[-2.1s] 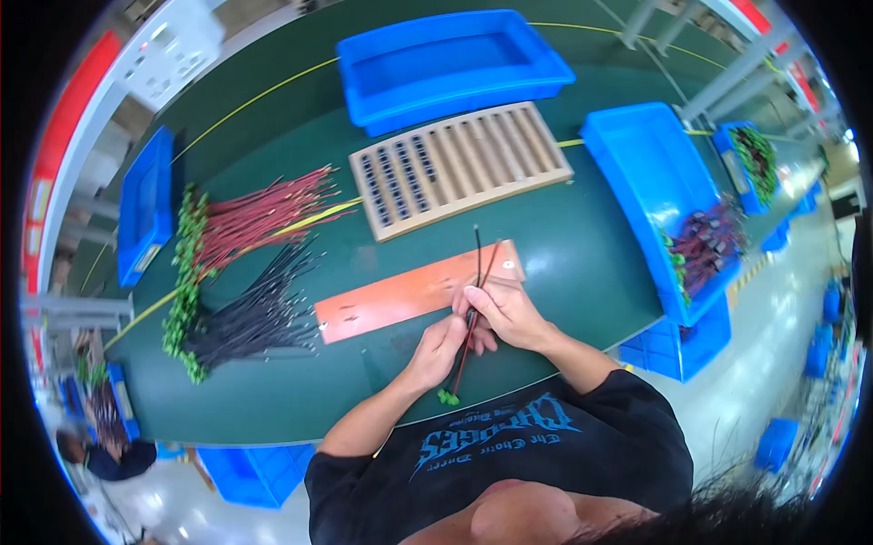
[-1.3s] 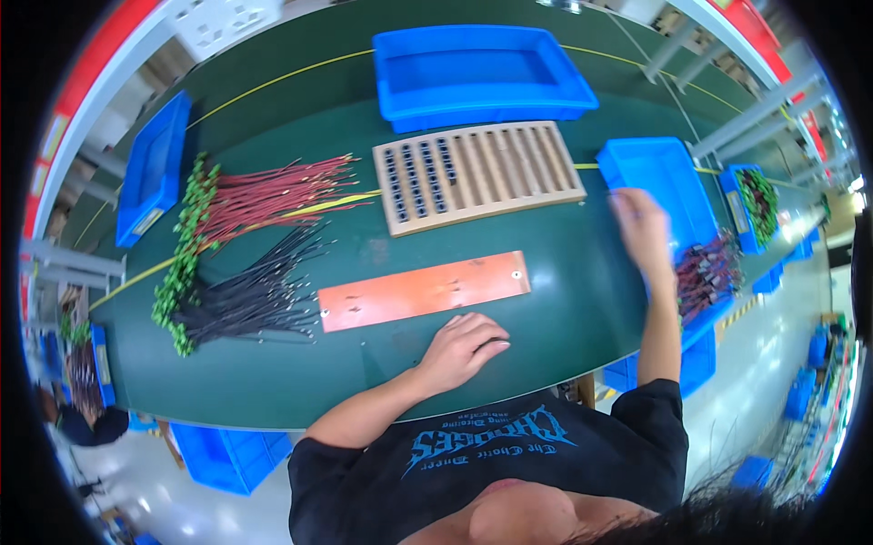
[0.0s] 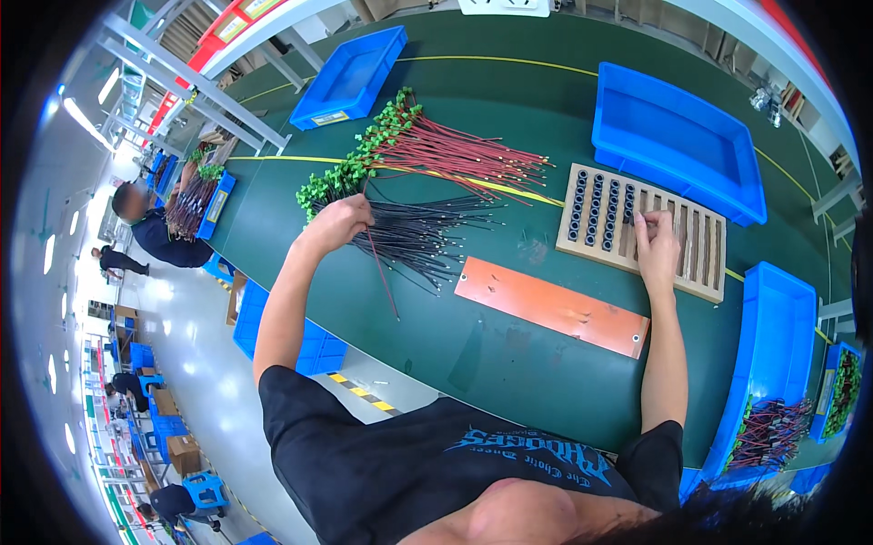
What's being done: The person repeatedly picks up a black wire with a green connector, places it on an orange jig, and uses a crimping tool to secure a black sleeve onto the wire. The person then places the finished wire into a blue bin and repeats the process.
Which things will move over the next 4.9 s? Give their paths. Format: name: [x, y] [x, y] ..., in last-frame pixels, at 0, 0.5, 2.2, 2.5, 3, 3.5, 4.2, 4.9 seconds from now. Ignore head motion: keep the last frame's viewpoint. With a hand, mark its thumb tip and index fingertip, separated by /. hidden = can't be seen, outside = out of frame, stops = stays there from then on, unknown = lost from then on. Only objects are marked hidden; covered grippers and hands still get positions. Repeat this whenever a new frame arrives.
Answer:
red and black wires with green connectors: [374, 248] [364, 206] [550, 307] [549, 315] [550, 315] [555, 325] [569, 327] [581, 308]
black cylindrical sleeve: [637, 219] [637, 217] hidden [633, 319] [633, 311] [635, 313] [603, 325] [550, 301]
left hand: [364, 228]/[370, 221] [364, 208]/[366, 202] [551, 311]/[554, 309] [554, 317]/[554, 316] [557, 321]/[559, 316] [560, 331]/[567, 322] [562, 334]/[564, 326] [490, 299]/[506, 280]
right hand: [638, 216]/[647, 220] [643, 216]/[651, 218] [636, 304]/[613, 287] [644, 303]/[632, 282] [648, 302]/[641, 281] [649, 305]/[652, 285] [626, 317]/[609, 295] [556, 298]/[541, 293]

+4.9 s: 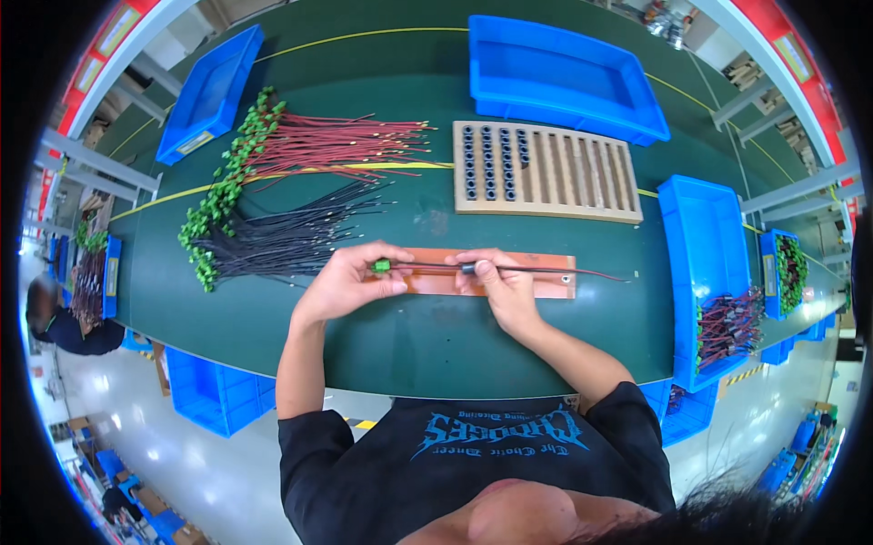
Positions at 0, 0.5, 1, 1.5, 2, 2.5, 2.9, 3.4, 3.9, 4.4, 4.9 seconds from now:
red and black wires with green connectors: [502, 268] [502, 273] [501, 272] [499, 270] [501, 265] [496, 269] [498, 268] [500, 264] [464, 249] [437, 255] [440, 275]
black cylindrical sleeve: [468, 270] [465, 270] [465, 269] [468, 268] [470, 266] [463, 268] [466, 268] [465, 265] [459, 265] [454, 266] [459, 296]
left hand: [405, 287]/[415, 262] [384, 271]/[390, 250] [382, 269]/[385, 248] [388, 272]/[390, 245] [388, 295]/[386, 274] [391, 282]/[384, 272] [395, 285]/[384, 276] [401, 286]/[398, 257] [433, 265]/[457, 241] [385, 239]/[390, 229] [448, 247]/[448, 241]
right hand: [473, 265]/[456, 264] [455, 274]/[449, 267] [457, 274]/[450, 262] [457, 271]/[449, 260] [458, 268]/[453, 258] [453, 275]/[453, 262] [456, 273]/[451, 266] [461, 266]/[453, 247] [445, 272]/[444, 266] [449, 272]/[443, 254] [459, 293]/[455, 278]

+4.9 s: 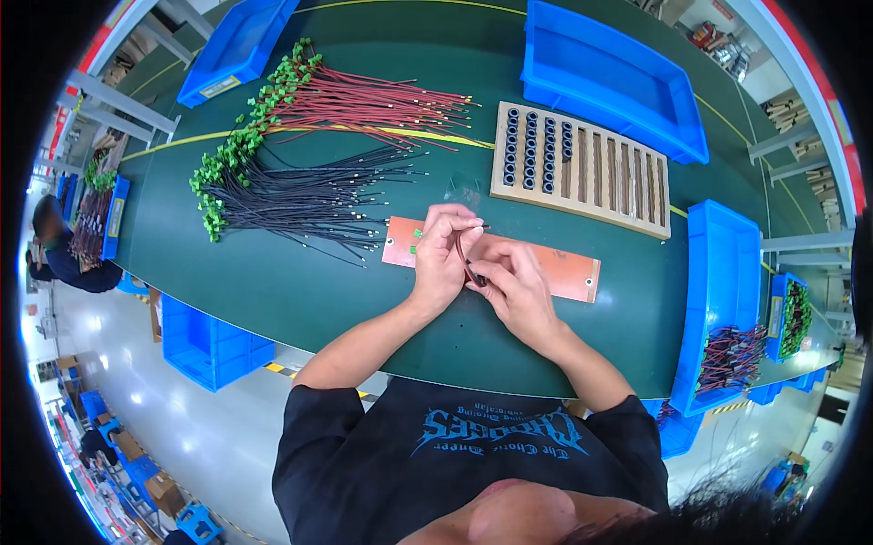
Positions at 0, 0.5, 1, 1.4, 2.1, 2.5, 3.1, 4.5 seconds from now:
red and black wires with green connectors: [462, 256] [512, 233] [514, 237] [517, 243] [516, 241] [514, 250] [508, 243] [509, 254]
black cylindrical sleeve: [479, 281] [523, 245] [523, 247] [523, 249] [519, 255] [514, 260] stops
left hand: [474, 228]/[475, 222] [484, 237]/[485, 234] [487, 239]/[487, 237] [493, 249]/[494, 245] [499, 258]/[496, 254] [496, 264]/[488, 260] stops
right hand: [480, 278]/[478, 261] [535, 247]/[528, 238] [533, 249]/[526, 241] [535, 249]/[530, 243] [530, 258]/[527, 249] [523, 264]/[523, 252] [526, 261]/[519, 250] [529, 265]/[526, 255]

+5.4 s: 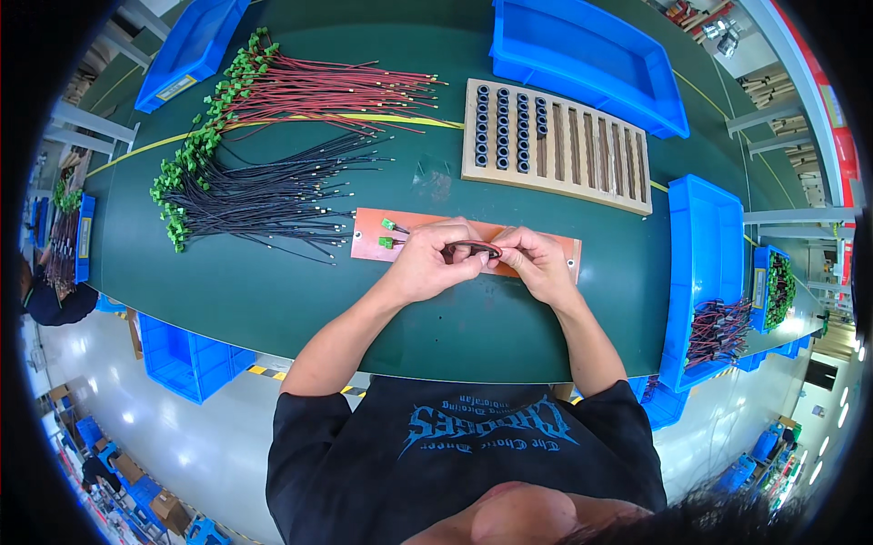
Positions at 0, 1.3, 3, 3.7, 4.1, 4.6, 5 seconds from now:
red and black wires with green connectors: [473, 245] [511, 256] [504, 248] [491, 251] stops
left hand: [479, 262]/[463, 263] [504, 260]/[506, 258] unknown
right hand: [496, 250]/[492, 253] [554, 253]/[548, 254] [524, 244]/[513, 244] [527, 251]/[536, 258] [526, 250]/[534, 256] [525, 254]/[534, 256] [535, 253]/[539, 250]

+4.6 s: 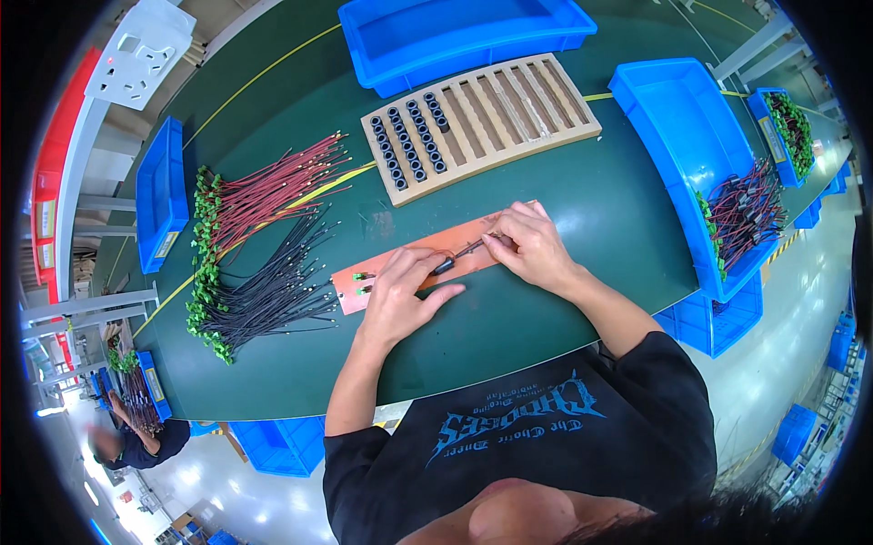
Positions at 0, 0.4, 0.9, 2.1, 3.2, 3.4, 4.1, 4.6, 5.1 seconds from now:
red and black wires with green connectors: [456, 256] [458, 252] [459, 251] [467, 248] [467, 245] [467, 245] [467, 246] [495, 229] [446, 253]
black cylindrical sleeve: [443, 266] [447, 256] [448, 256] [458, 253] [461, 248] [460, 248] [462, 249] [448, 255] [433, 262]
left hand: [449, 279]/[445, 261] [449, 267]/[444, 254] [453, 262]/[427, 251] [502, 245]/[493, 242] [456, 256]/[455, 242] [457, 256]/[452, 242] [456, 248]/[447, 239] [494, 235]/[485, 240] [434, 273]/[440, 247]
right hand: [491, 240]/[500, 238] [501, 234]/[503, 230] [511, 231]/[524, 232] [520, 228]/[535, 232] [514, 213]/[529, 217] [512, 215]/[528, 218] [516, 216]/[531, 220] [512, 222]/[526, 225] [498, 210]/[502, 212]

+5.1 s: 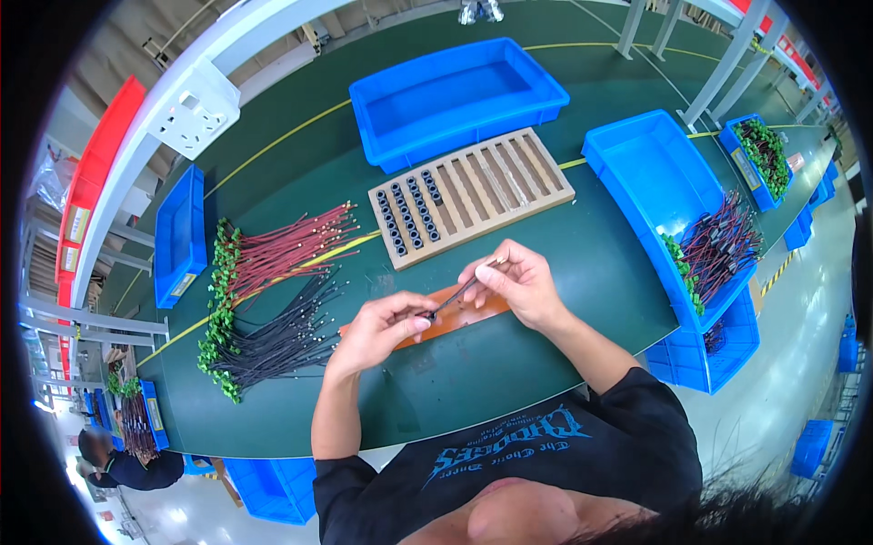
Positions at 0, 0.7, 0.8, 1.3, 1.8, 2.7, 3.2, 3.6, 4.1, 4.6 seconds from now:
red and black wires with green connectors: [439, 308] [470, 330] [482, 338] [705, 270] [730, 266] hidden hidden hidden hidden hidden
black cylindrical sleeve: [428, 316] [471, 329] [484, 346] [727, 265] hidden hidden hidden hidden hidden hidden
red wire with green connector: hidden hidden hidden hidden hidden hidden hidden [282, 274] [245, 296] [276, 311]
left hand: [429, 325]/[434, 304] [474, 342]/[470, 320] [478, 347]/[466, 313] [487, 370]/[495, 353] [485, 357]/[491, 348] [499, 366]/[505, 358] [335, 295]/[341, 279] [286, 282]/[286, 272] [222, 285]/[221, 274] [275, 315]/[274, 308]
right hand: [482, 271]/[485, 272] [477, 308]/[470, 318] [480, 323]/[474, 335] [764, 222]/[747, 227] [788, 211]/[772, 214] [444, 201]/[444, 193] [446, 197]/[443, 191] stops

